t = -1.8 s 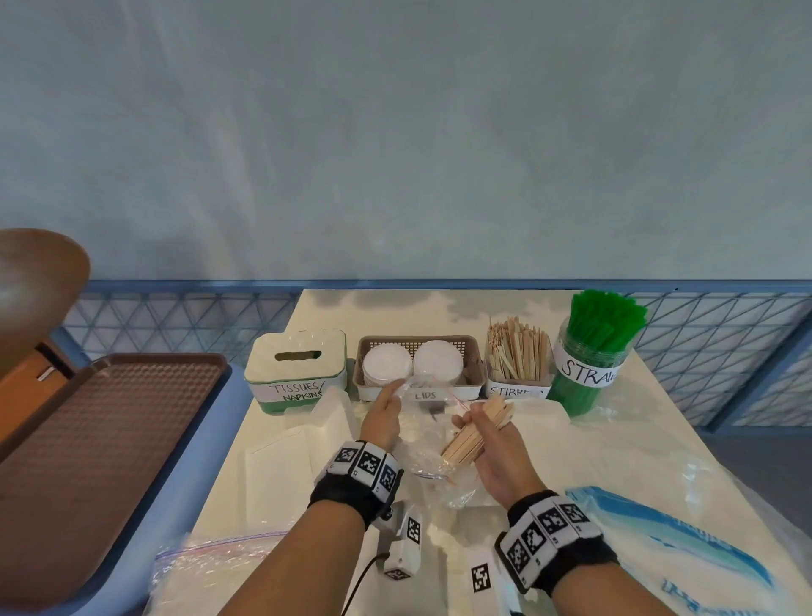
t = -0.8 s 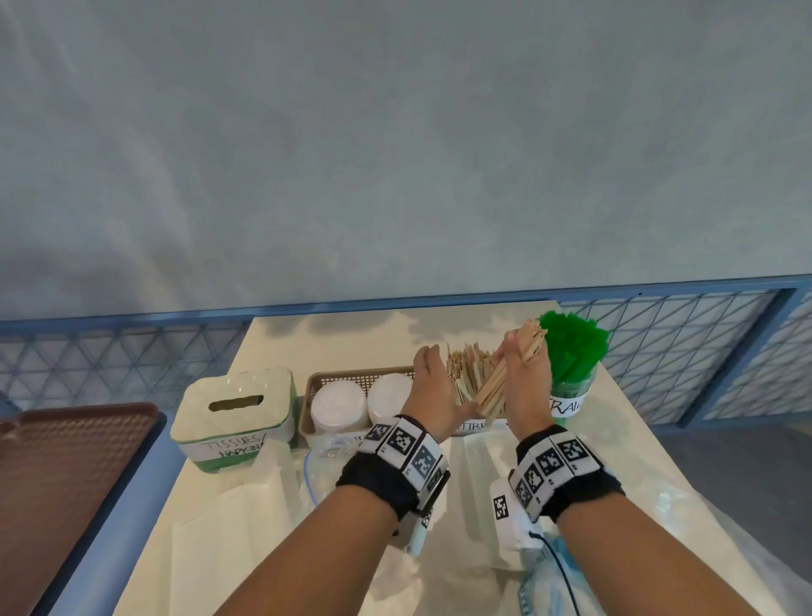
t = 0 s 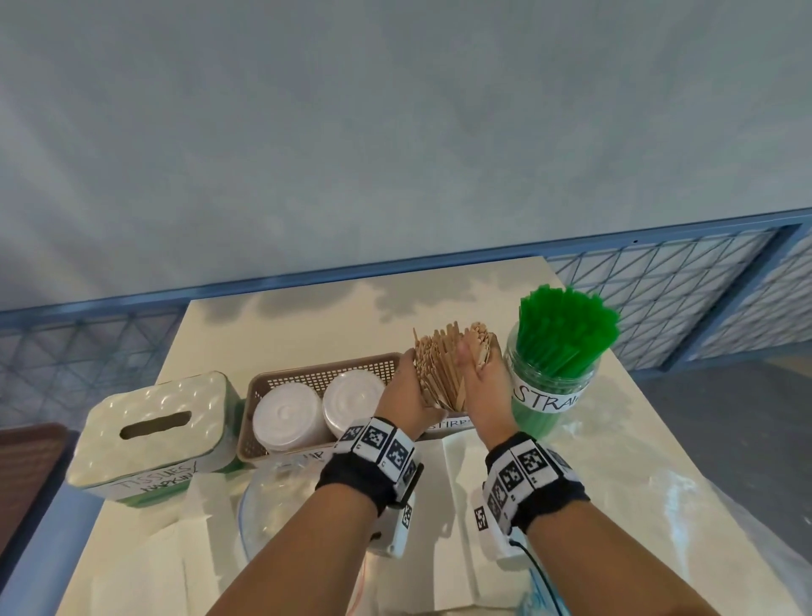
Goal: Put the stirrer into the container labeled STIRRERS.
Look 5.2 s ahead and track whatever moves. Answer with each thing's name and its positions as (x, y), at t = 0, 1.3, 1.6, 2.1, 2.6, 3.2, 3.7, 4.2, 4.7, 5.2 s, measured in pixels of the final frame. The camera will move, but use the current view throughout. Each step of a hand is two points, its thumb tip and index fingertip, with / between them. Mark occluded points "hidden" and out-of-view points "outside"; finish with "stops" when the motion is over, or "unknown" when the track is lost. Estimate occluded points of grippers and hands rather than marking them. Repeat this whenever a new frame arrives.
bundle of wooden stirrers: (478, 352) (451, 352) hidden hidden hidden hidden hidden hidden hidden hidden
left hand: (447, 409)/(417, 350) (461, 373)/(412, 330) (470, 375)/(426, 337) (461, 359)/(430, 319) (453, 398)/(421, 339) (457, 359)/(429, 328) (463, 356)/(435, 316) (472, 403)/(449, 331) (447, 404)/(427, 333) (447, 403)/(430, 332)
right hand: (455, 336)/(479, 331) (443, 343)/(462, 328) (457, 336)/(471, 316) (457, 345)/(457, 324) (442, 364)/(482, 335) (459, 335)/(473, 324) (475, 343)/(477, 323) (480, 396)/(493, 350) (501, 396)/(487, 372) (481, 350)/(471, 336)

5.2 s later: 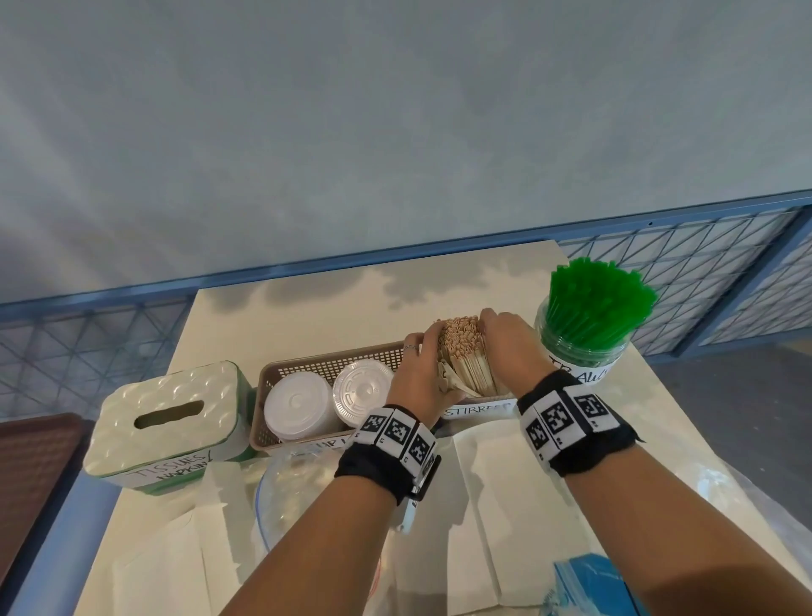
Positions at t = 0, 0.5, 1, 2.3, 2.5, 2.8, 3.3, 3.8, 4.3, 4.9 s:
clear zip bag with white label: (297, 492) (297, 492) (345, 527) (313, 487) (324, 486) (362, 479) (332, 453) (330, 456) (344, 463) (332, 473)
left hand: (460, 391)/(442, 320) (457, 383)/(433, 315) (334, 611)/(340, 544) (172, 459)/(188, 497) (186, 461)/(169, 473) (371, 494)/(363, 419) (206, 411)/(211, 457) (230, 448)/(233, 433) (262, 427)/(241, 449) (125, 406)/(130, 428)
right hand: (495, 338)/(484, 324) (492, 342)/(488, 317) outside/(344, 557) (424, 399)/(421, 393) (448, 394)/(452, 398) (337, 428)/(335, 416) (347, 488)/(404, 412) (386, 439)/(365, 434) (364, 457)/(366, 449) (443, 413)/(412, 424)

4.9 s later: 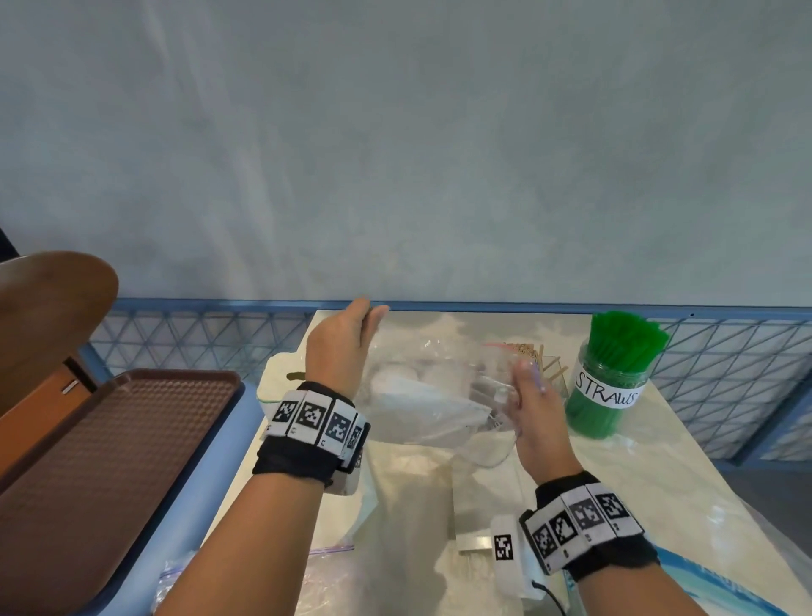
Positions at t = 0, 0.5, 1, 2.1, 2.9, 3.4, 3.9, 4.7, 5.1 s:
clear zip bag with white label: (438, 399) (439, 392) (441, 403) (343, 374) (190, 514) outside outside outside outside
left hand: (383, 304)/(366, 325) (376, 321)/(361, 336) (433, 342)/(424, 324) (299, 360)/(308, 371) (167, 469)/(175, 494) outside outside/(210, 585) (268, 612)/(263, 570) outside/(234, 572)
right hand: (516, 360)/(495, 369) (544, 378)/(536, 376) (474, 361)/(466, 363) (457, 380)/(440, 380) (356, 488)/(340, 546) outside outside/(297, 583) outside/(342, 566) outside/(372, 557)

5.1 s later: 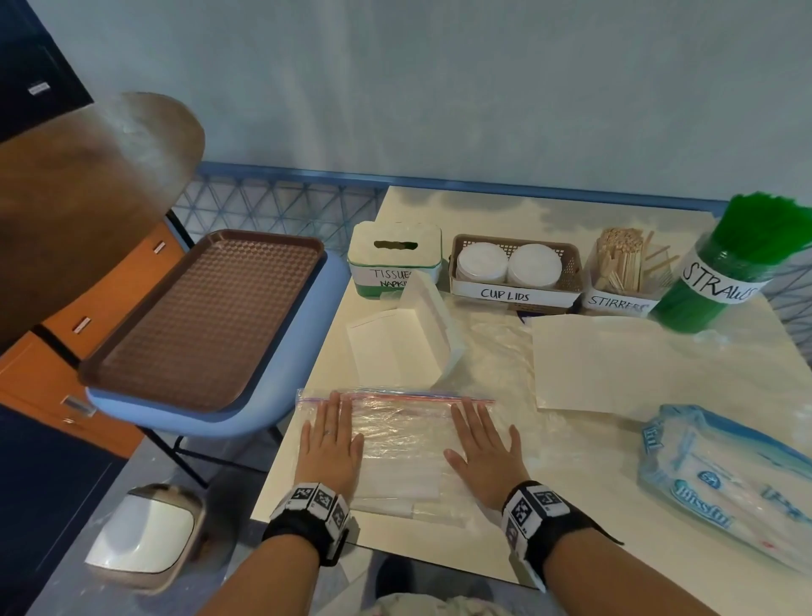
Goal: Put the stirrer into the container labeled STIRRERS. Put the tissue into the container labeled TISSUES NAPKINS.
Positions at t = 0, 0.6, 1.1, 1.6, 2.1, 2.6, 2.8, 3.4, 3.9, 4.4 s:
clear zip bag with white label: (403, 451) (375, 412) stops
green tissue box base labeled TISSUES NAPKINS: (392, 279) (392, 279) (391, 277) (386, 262) (429, 285) (500, 463) (494, 466) (488, 467) (487, 465) (497, 424)
cream slotted tissue box lid: (396, 244) (396, 244) (391, 239) (385, 224) (429, 228) (505, 399) (500, 407) (500, 413) (496, 405) (500, 394)
left hand: (357, 434)/(341, 398) (306, 285)/(297, 273) (361, 246)/(341, 250) (346, 241)/(345, 240) (381, 246)/(363, 234) (464, 420)/(439, 370) (464, 437)/(441, 384) (468, 466)/(455, 349) (466, 469)/(437, 341) (468, 367)/(467, 358)
right hand: (458, 446)/(462, 402) (458, 314)/(465, 301) (423, 239)/(436, 255) (410, 238)/(424, 246) (477, 249)/(500, 241) (555, 432)/(583, 380) (541, 437)/(572, 392) (492, 430)/(496, 426) (497, 417)/(497, 425) (498, 420)/(507, 400)

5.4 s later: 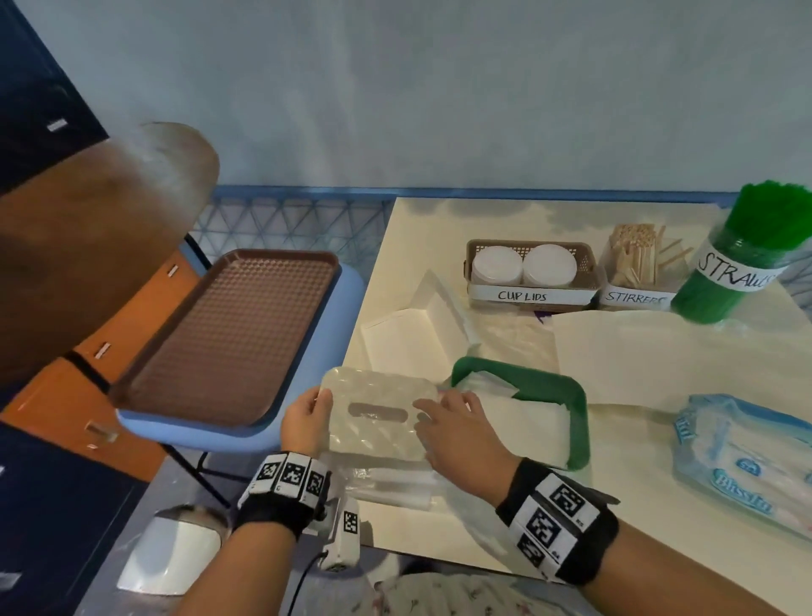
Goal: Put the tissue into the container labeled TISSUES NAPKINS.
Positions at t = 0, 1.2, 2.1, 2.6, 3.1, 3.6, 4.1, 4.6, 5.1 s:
cream slotted tissue box lid: (378, 413) (404, 422) stops
blue and clear plastic tissue pack: (749, 467) (773, 472) (685, 492) (679, 473) (678, 464) (701, 480) (715, 466) (752, 454) (752, 454)
stack of white tissues: (751, 467) outside (709, 477) (696, 442) (679, 418) (721, 430) (761, 396) (801, 391) outside
left hand: (328, 387)/(330, 413) (709, 464)/(696, 429) (623, 462)/(625, 427) (626, 448)/(632, 385) (623, 438)/(632, 372) (626, 436)/(621, 376) (603, 433)/(591, 389) (692, 424)/(674, 372) (705, 432)/(692, 391)
right hand: (441, 480)/(434, 462) (773, 469)/(761, 472) (676, 472)/(693, 440) (660, 444)/(684, 419) (651, 447)/(669, 400) (661, 451)/(663, 405) (696, 428)/(697, 395) (709, 431)/(701, 384) (722, 439)/(725, 394)

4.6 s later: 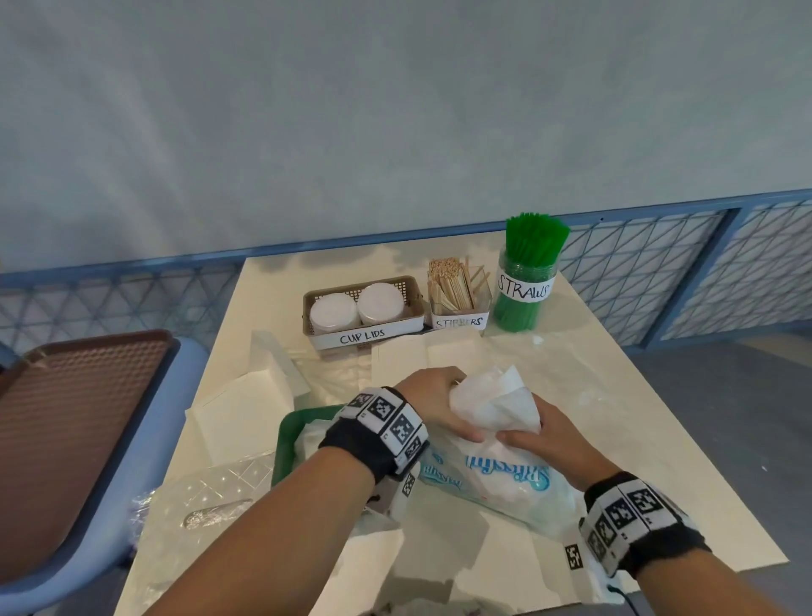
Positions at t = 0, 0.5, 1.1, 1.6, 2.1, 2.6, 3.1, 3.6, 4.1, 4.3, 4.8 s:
stack of white tissues: (495, 401) (510, 409) (499, 379) (426, 350) (334, 423) (344, 431) (347, 435) (350, 441) stops
left hand: (481, 437)/(471, 389) (494, 441)/(486, 404) (468, 382)/(457, 351) (391, 362)/(389, 336) (309, 430)/(307, 399) (292, 417)/(265, 386) (298, 420)/(280, 382) (296, 415)/(290, 385) (307, 445)/(312, 416) (302, 425)/(305, 408) (309, 423)/(308, 418)
right hand: (497, 439)/(492, 396) (506, 444)/(505, 401) (525, 417)/(537, 373) (477, 362)/(473, 328) (379, 417)/(394, 373) (378, 409)/(405, 381) (375, 418)/(395, 397) (372, 413)/(392, 410) (386, 422)/(386, 392) (384, 424)/(379, 381) (372, 430)/(380, 376)

